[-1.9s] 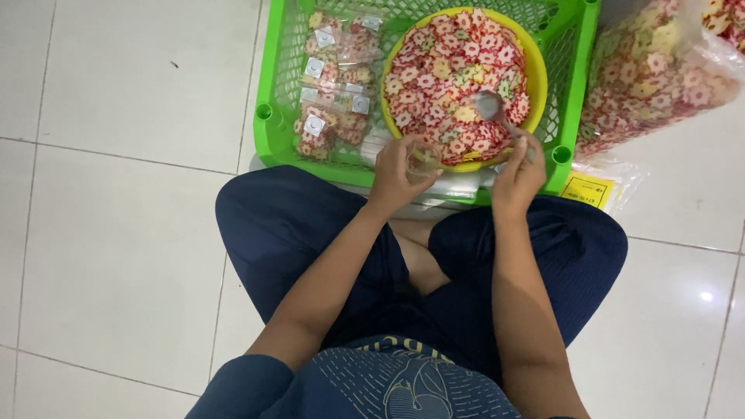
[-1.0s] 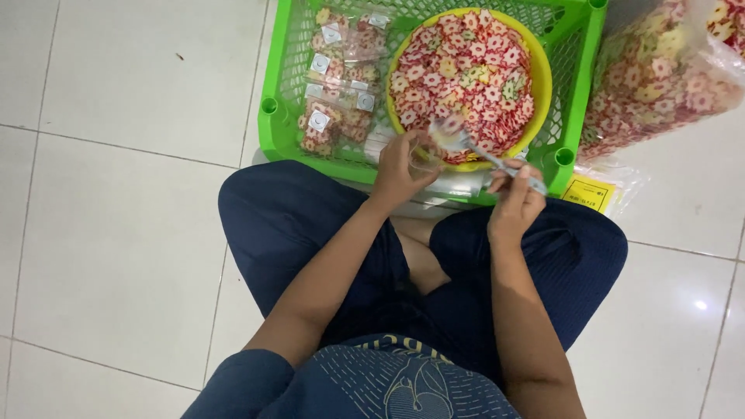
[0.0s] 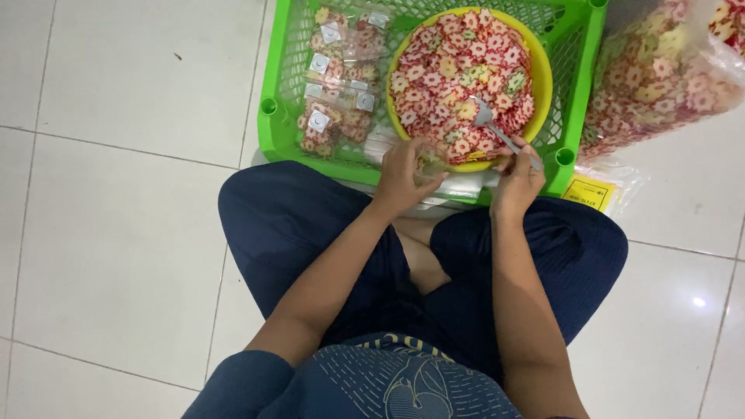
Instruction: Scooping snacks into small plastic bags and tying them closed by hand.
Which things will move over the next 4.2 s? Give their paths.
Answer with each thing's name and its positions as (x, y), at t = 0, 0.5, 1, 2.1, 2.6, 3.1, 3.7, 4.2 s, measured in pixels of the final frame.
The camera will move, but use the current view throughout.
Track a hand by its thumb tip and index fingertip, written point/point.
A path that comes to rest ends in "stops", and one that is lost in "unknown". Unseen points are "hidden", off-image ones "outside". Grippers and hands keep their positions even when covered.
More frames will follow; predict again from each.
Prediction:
metal spoon: (499, 134) (488, 150) (521, 121) (469, 161) (517, 125) (503, 135) (516, 137) (500, 133)
right hand: (528, 148)/(514, 139) (532, 169)/(515, 160) (545, 139)/(536, 124) (512, 172)/(493, 166) (532, 145)/(529, 132) (533, 149)/(518, 140) (552, 160)/(536, 149) (527, 145)/(514, 135)

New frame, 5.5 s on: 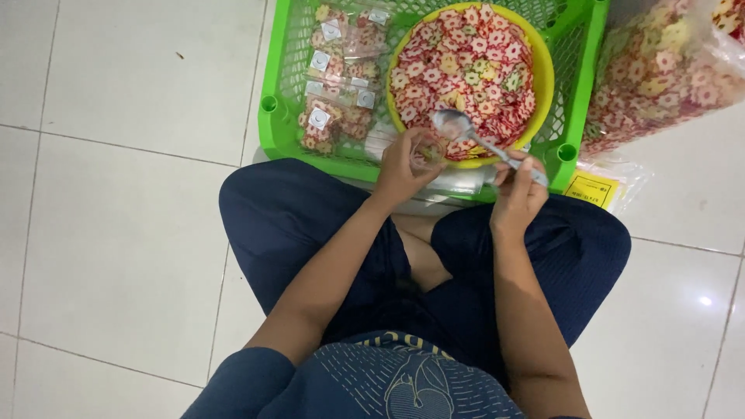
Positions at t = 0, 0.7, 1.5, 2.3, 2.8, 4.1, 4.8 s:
metal spoon: (485, 145) (512, 121) (487, 142) (512, 115) (502, 123) (512, 110) (508, 123)
right hand: (531, 163)/(514, 154) (537, 138)/(524, 129) (532, 159)/(516, 151) (535, 136)/(521, 123) (535, 127)/(500, 134) (521, 130)/(515, 117) (535, 135)/(519, 124)

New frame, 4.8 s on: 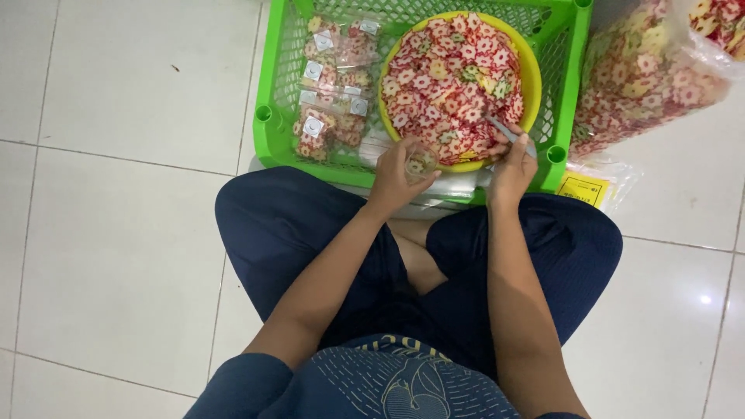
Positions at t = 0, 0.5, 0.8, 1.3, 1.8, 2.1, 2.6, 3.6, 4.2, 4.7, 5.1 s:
metal spoon: (498, 126) (500, 128) (475, 149) (507, 124) (492, 129) (490, 138) (459, 158) (476, 125) stops
small clear plastic bag: (419, 163) (419, 161) (420, 159) (418, 161) (420, 161) (420, 158) (418, 159) (456, 183) (459, 184) (453, 191) (441, 186)
left hand: (441, 176)/(420, 138) (440, 173)/(419, 138) (440, 171)/(417, 134) (437, 170)/(418, 136) (438, 172)/(418, 137) (440, 171)/(417, 137) (435, 171)/(414, 137) (470, 187)/(470, 113) (436, 177)/(442, 159) (438, 183)/(442, 183) (439, 207)/(436, 182)
right hand: (526, 137)/(510, 127) (536, 145)/(519, 135) (523, 161)/(502, 153) (528, 146)/(521, 132) (523, 145)/(507, 135) (526, 154)/(510, 146) (496, 173)/(475, 165) (429, 204)/(443, 198) (452, 179)/(471, 151) (472, 175)/(486, 152) (441, 190)/(446, 188)

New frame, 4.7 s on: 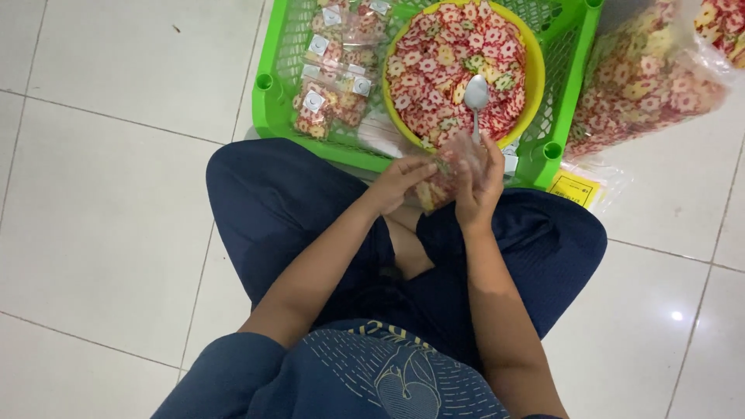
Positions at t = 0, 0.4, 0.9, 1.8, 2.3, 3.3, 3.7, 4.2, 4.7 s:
metal spoon: (476, 112) (476, 112) (476, 112) (503, 108) (493, 117) (511, 115) (495, 118) stops
small clear plastic bag: (447, 175) (436, 168) (433, 165) (416, 146) stops
left hand: (433, 166)/(437, 168) (433, 189)/(431, 164) (423, 181)/(416, 137) (431, 157)/(414, 127) (428, 155)/(412, 120) stops
right hand: (468, 159)/(484, 136) (435, 172)/(440, 170) (439, 168)/(448, 142) (532, 114)/(517, 106) (530, 130)/(511, 121) (529, 134)/(520, 121) (522, 134)/(507, 122) (523, 134)/(509, 124) (522, 128)/(502, 122)

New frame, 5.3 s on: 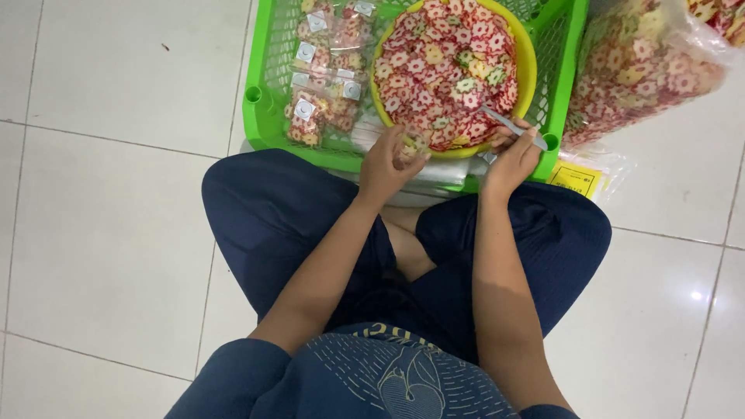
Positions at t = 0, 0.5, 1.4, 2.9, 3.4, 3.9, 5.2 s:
metal spoon: (498, 118) (448, 152) (470, 113) (471, 107) (486, 108) (484, 111) (508, 106)
left hand: (427, 158)/(404, 126) (430, 159)/(402, 123) (427, 179)/(408, 141) (421, 165)/(399, 137) (427, 157)/(408, 122) (432, 157)/(411, 122) (436, 158)/(412, 120)
right hand: (534, 132)/(515, 122) (481, 149)/(453, 164) (469, 148)/(468, 134) (438, 158)/(463, 138) (525, 122)/(532, 118) (515, 112)/(494, 115) (541, 130)/(526, 115)

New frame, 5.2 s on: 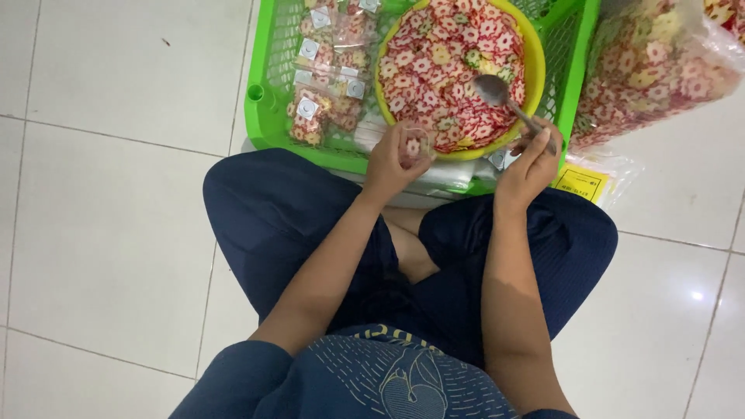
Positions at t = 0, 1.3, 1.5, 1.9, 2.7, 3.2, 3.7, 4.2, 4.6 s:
metal spoon: (516, 111) (465, 141) (514, 110) (499, 112) (457, 149) (497, 113) (482, 123) stops
small clear plastic bag: (417, 145) (415, 146) (416, 147) (416, 148) (413, 145) (406, 149) (402, 167) (421, 186) (417, 181)
left hand: (441, 162)/(417, 123) (432, 162)/(411, 129) (438, 163)/(417, 124) (439, 163)/(418, 126) (434, 164)/(409, 122) (426, 159)/(399, 118) (417, 181)/(395, 121) (431, 219)/(421, 181) (428, 210)/(423, 163)
right hand: (550, 136)/(534, 120) (507, 153)/(479, 146) (544, 136)/(529, 117) (528, 125)/(511, 116) (501, 156)/(476, 154) (510, 139)/(510, 127) (480, 162)/(478, 141) (439, 180)/(439, 173) (426, 175)/(442, 181)

